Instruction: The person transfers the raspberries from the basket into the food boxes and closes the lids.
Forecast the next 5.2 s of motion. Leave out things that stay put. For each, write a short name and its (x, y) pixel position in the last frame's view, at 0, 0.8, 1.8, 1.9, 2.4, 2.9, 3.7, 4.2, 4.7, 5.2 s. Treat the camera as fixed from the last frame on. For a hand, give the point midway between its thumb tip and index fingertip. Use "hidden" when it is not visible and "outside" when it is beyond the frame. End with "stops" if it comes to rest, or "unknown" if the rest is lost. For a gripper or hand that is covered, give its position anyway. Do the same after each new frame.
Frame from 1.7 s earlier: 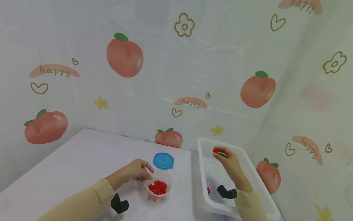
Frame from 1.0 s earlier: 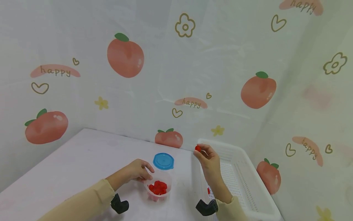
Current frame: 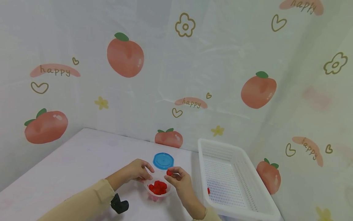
right hand: (165, 173) (161, 180) (161, 178) (160, 177) (179, 156) (215, 140) (215, 159) (206, 179) (208, 193) (209, 195)

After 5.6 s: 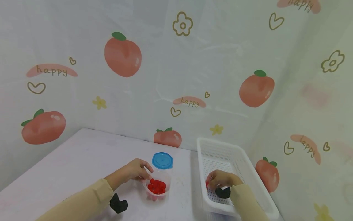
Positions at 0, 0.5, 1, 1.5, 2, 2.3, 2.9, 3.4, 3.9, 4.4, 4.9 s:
red raspberry: (207, 184) (211, 160) (216, 144) (202, 145) (181, 157) (173, 165) (165, 175) (164, 178) (162, 179) hidden hidden
right hand: (207, 188) (209, 162) (214, 145) (199, 146) (178, 159) (170, 166) (161, 176) (160, 180) (158, 181) stops

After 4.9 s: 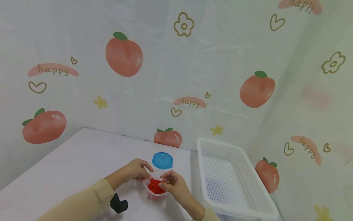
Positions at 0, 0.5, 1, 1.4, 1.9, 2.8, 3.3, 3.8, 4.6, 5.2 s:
left hand: (149, 176) (149, 176) (150, 171) (149, 158) (155, 145) (151, 150) (151, 150) (152, 151) (149, 155) (150, 156)
right hand: (158, 182) (158, 180) (162, 175) (175, 150) (178, 141) (175, 152) (173, 155) (172, 157) (172, 160) (172, 160)

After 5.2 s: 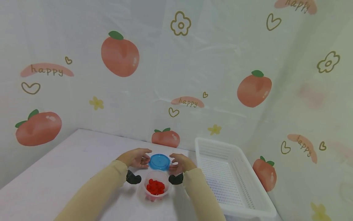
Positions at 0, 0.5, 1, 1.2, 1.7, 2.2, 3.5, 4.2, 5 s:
round blue lid: (159, 162) (161, 159) (164, 156) (163, 156) (162, 153) (162, 151) (163, 154) (160, 159) (158, 167)
right hand: (170, 161) (170, 161) (170, 159) (170, 158) (168, 156) (167, 154) (172, 157) (170, 160) (170, 164)

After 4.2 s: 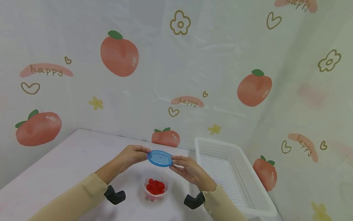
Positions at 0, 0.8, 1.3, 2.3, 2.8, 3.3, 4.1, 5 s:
round blue lid: (160, 158) (158, 166) (158, 174) (157, 181) stops
left hand: (147, 155) (147, 160) (148, 168) (148, 174) stops
right hand: (170, 160) (170, 164) (169, 173) (167, 183) (167, 183) (167, 183) (167, 176) (165, 179)

